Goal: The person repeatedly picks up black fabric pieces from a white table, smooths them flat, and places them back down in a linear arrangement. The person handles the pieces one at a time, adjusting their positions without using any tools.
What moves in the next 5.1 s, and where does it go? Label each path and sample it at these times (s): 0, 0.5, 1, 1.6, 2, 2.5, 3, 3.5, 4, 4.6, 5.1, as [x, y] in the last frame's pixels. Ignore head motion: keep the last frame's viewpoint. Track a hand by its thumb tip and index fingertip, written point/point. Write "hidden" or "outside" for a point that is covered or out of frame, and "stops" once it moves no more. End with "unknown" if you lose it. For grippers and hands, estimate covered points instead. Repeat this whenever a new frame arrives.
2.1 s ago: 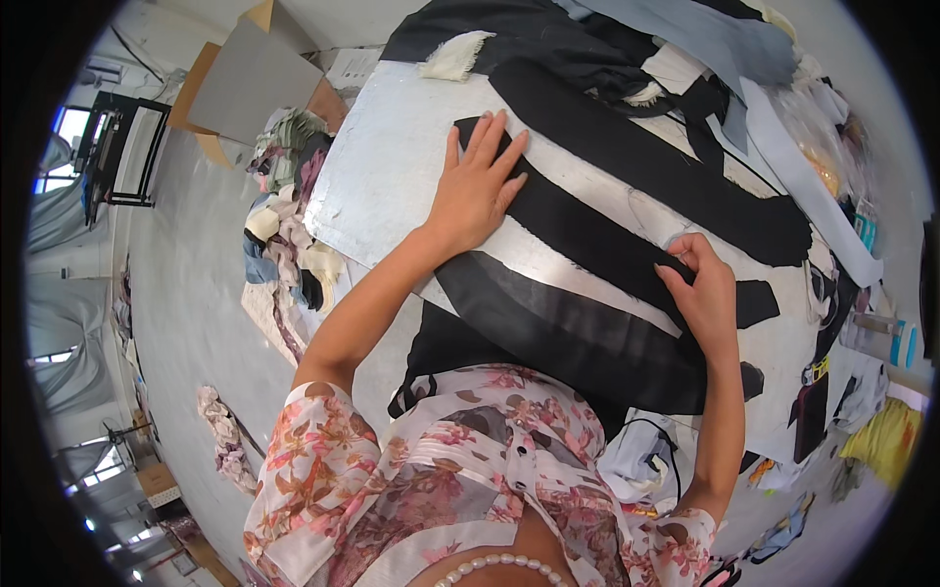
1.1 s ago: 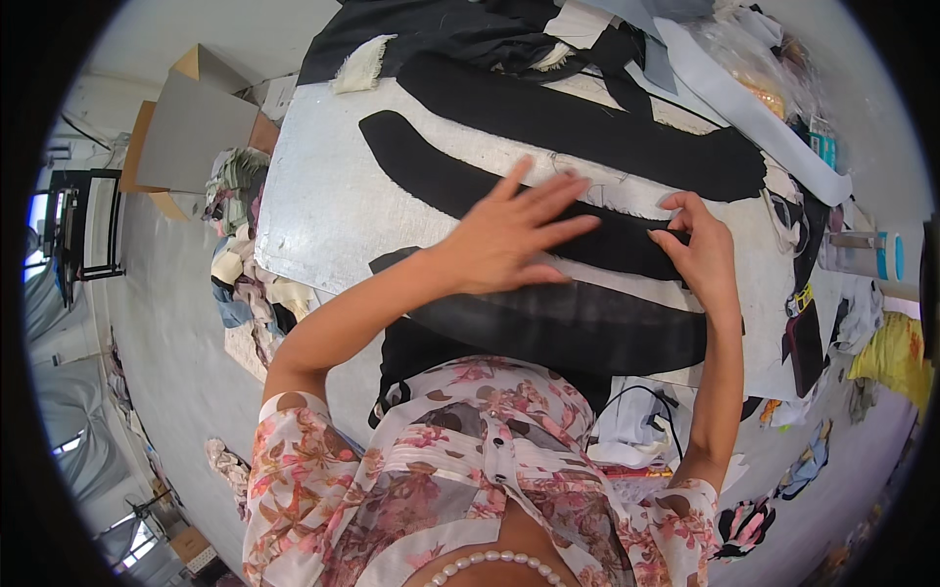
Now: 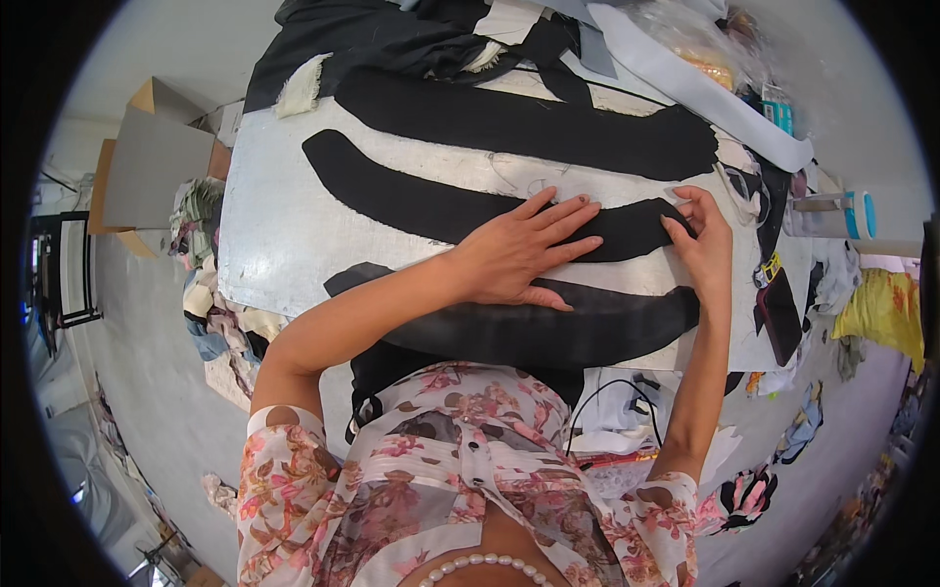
curved black fabric strip: [485, 216] [488, 219] [455, 223] [455, 223] [455, 223] [455, 223] hidden hidden hidden hidden hidden
sheer black interfacing strip: [507, 323] [507, 323] [480, 297] [471, 287] [483, 297] [497, 242] [456, 213] [466, 218] [475, 217] [486, 218] [473, 207]
left hand: [565, 314]/[598, 238] [576, 308]/[608, 237] [371, 241]/[369, 211] [383, 303]/[357, 264] [423, 241]/[434, 233] [385, 182]/[388, 184] [345, 156]/[331, 169] [388, 166]/[377, 125] [428, 203]/[429, 151] [485, 268]/[484, 184] [543, 301]/[566, 213]
right hand: [664, 222]/[673, 193] [676, 188]/[672, 192] [515, 283]/[515, 275] [447, 263]/[452, 258] [484, 284]/[479, 260] [648, 291]/[644, 240] [570, 238]/[568, 200] [569, 233]/[568, 194] [585, 228]/[584, 186] [602, 222]/[605, 183] [639, 219]/[644, 182]

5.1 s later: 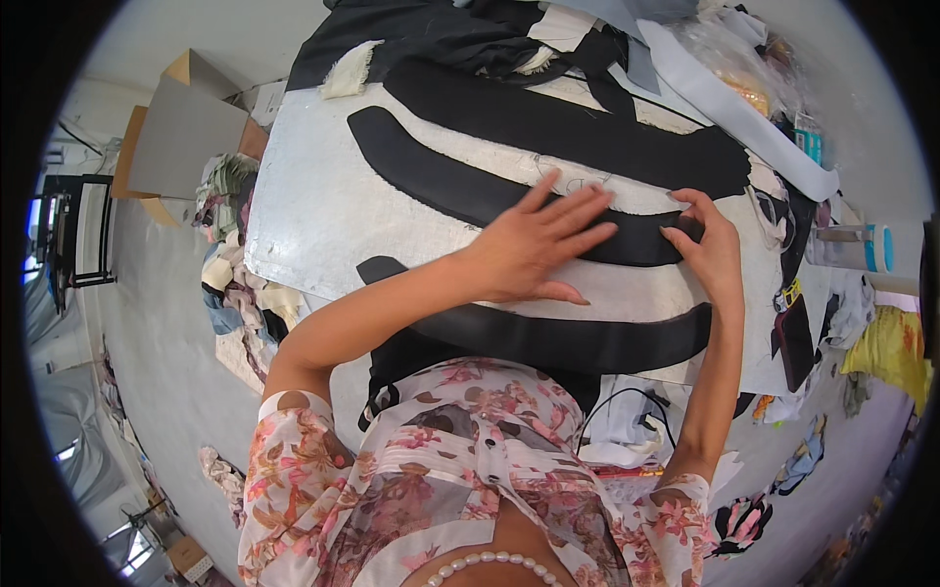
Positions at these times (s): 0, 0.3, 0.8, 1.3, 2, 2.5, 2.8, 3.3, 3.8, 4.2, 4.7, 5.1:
sheer black interfacing strip: [517, 205] [525, 205] [515, 205] [471, 226] [471, 226] [471, 226] [471, 226] hidden hidden hidden hidden hidden
curved black fabric strip: [561, 129] [561, 129] [561, 129] [561, 129] [575, 124] [550, 116] [604, 141] [520, 219] [512, 216] [533, 220] [544, 224] [535, 220]
left hand: [572, 305]/[602, 221] [583, 316]/[619, 241] [585, 313]/[620, 244] [620, 308]/[632, 253] [410, 95]/[428, 102] [426, 49]/[435, 66] [452, 73]/[441, 99] [387, 146]/[383, 160] [393, 140]/[378, 119] [466, 182]/[460, 132] [531, 246]/[541, 182] [527, 246]/[531, 176]
right hand: [669, 233]/[677, 198] [684, 236]/[693, 203] [672, 202]/[674, 206] [572, 113]/[575, 110] [446, 76]/[447, 72] [564, 130]/[560, 104] [745, 227]/[749, 199] [600, 263]/[608, 239] [579, 244]/[587, 218] [593, 241]/[600, 208] [617, 236]/[625, 203] [628, 234]/[638, 205]

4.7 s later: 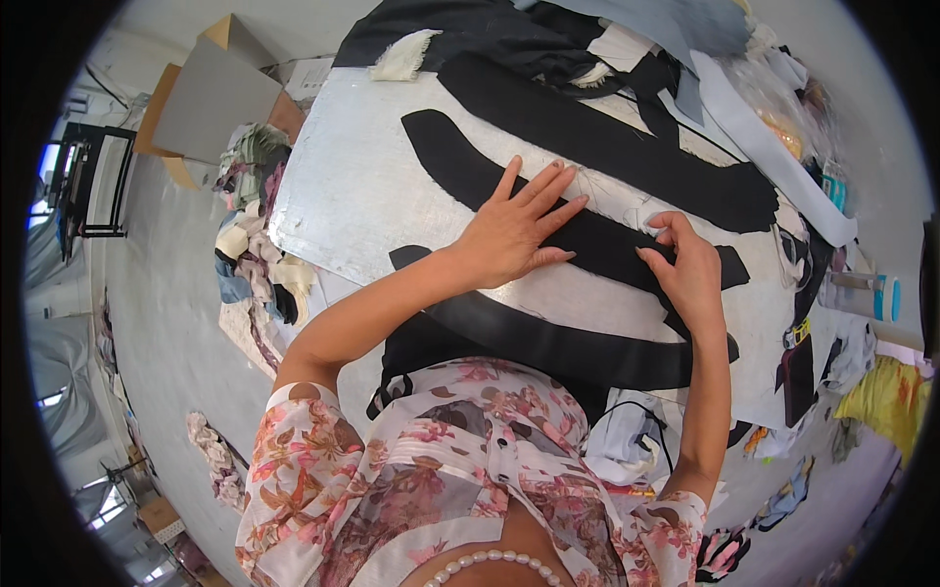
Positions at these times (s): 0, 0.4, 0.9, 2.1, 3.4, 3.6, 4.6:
curved black fabric strip: [576, 235] [565, 230] [543, 216] [550, 215] [532, 220] [532, 220] hidden
sheer black interfacing strip: [543, 343] [543, 343] [543, 343] [543, 343] [530, 284] [531, 275] [546, 219]
left hand: [563, 255]/[580, 194] [559, 254]/[572, 187] [596, 300]/[628, 231] [640, 279]/[667, 226] [478, 265]/[513, 281] [482, 219]/[495, 206] [430, 128]/[416, 133]
right hand: [645, 255]/[657, 225] [656, 255]/[669, 229] [691, 266]/[704, 236] [703, 243]/[702, 242] [523, 255]/[522, 251] [521, 289]/[526, 219] [630, 276]/[637, 232]

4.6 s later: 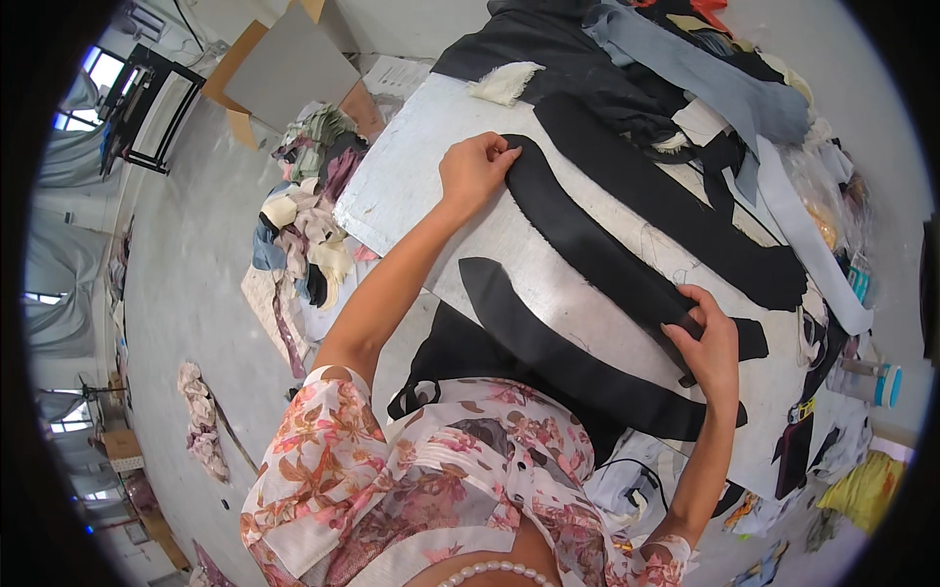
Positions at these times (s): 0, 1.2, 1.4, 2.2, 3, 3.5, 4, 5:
sheer black interfacing strip: [602, 264] [629, 278] [629, 276] [618, 263] [626, 268] [591, 252] [591, 252] hidden
curved black fabric strip: [661, 203] [661, 203] [661, 203] [661, 203] [661, 203] [661, 203] [672, 208] [625, 289]
left hand: [517, 154]/[502, 155] [599, 254]/[620, 207] [615, 293]/[637, 241] unknown
right hand: [667, 332]/[682, 293] [689, 318]/[705, 280] [698, 326]/[713, 290] [731, 338]/[749, 308] [753, 317]/[746, 319] [607, 157]/[619, 150] [589, 120]/[589, 123] [707, 392]/[725, 361]

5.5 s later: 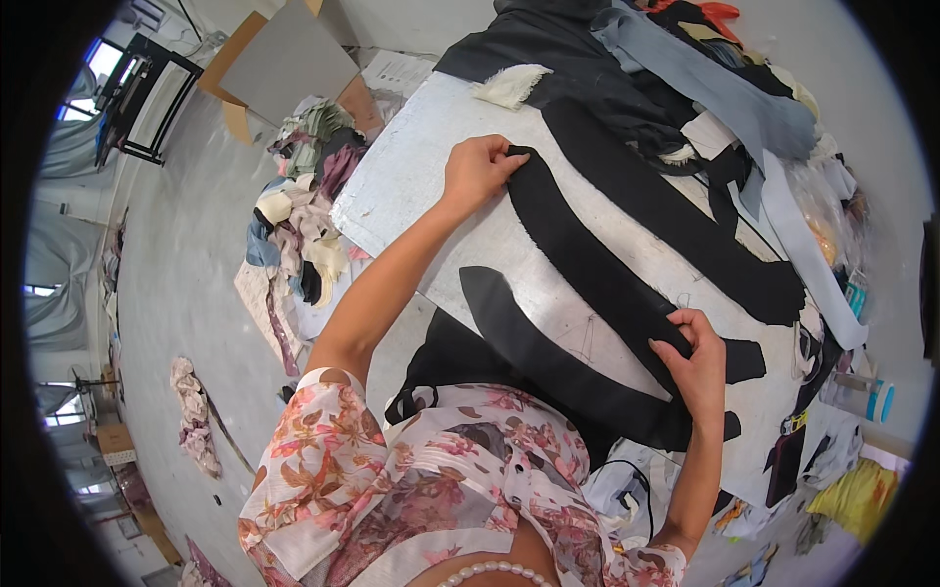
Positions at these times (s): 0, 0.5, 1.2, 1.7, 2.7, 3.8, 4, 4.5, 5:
sheer black interfacing strip: [566, 382] [566, 382] [566, 382] [566, 382] [566, 382] [563, 364] [572, 345] [589, 336] [672, 330]
left hand: [524, 157]/[510, 168] [558, 208]/[567, 170] [610, 308]/[639, 263] [617, 311]/[648, 261] unknown
right hand: [654, 346]/[671, 322] [666, 332]/[680, 310] [680, 330]/[698, 306] [688, 329]/[705, 307] [753, 340]/[769, 333] [530, 320]/[533, 321] [591, 302]/[592, 301] [606, 319]/[606, 316] [736, 430]/[752, 384]

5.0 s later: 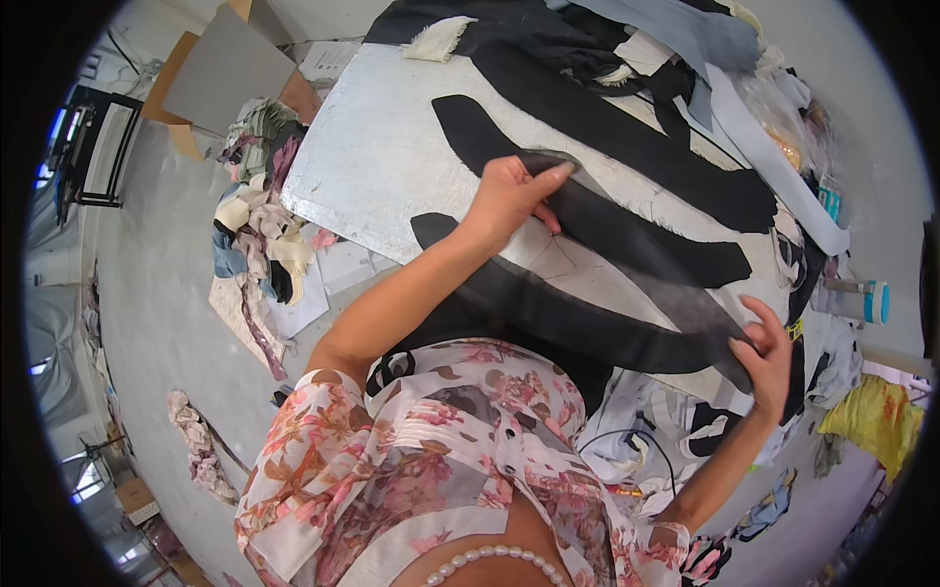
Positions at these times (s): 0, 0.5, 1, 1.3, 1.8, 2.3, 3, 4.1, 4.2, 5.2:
sheer black interfacing strip: [646, 257] [565, 210] [568, 210] [571, 211] [565, 209] [563, 213] [571, 212] [565, 207] [560, 203] [558, 212]
left hand: [568, 170]/[571, 181] [453, 114]/[444, 120] [477, 115]/[467, 90] [493, 135]/[495, 101] [471, 119]/[473, 87] [486, 138]/[488, 98] [530, 179]/[543, 131] [609, 301]/[644, 245] [598, 303]/[642, 242] [634, 318]/[664, 261]
right hand: [731, 347]/[739, 297] [650, 276]/[656, 236] [645, 255]/[651, 215] [651, 248]/[660, 211] [641, 244]/[655, 206] [631, 276]/[641, 224] [642, 254]/[655, 209] [681, 258]/[694, 216] [705, 263]/[720, 227] [689, 162]/[691, 160]

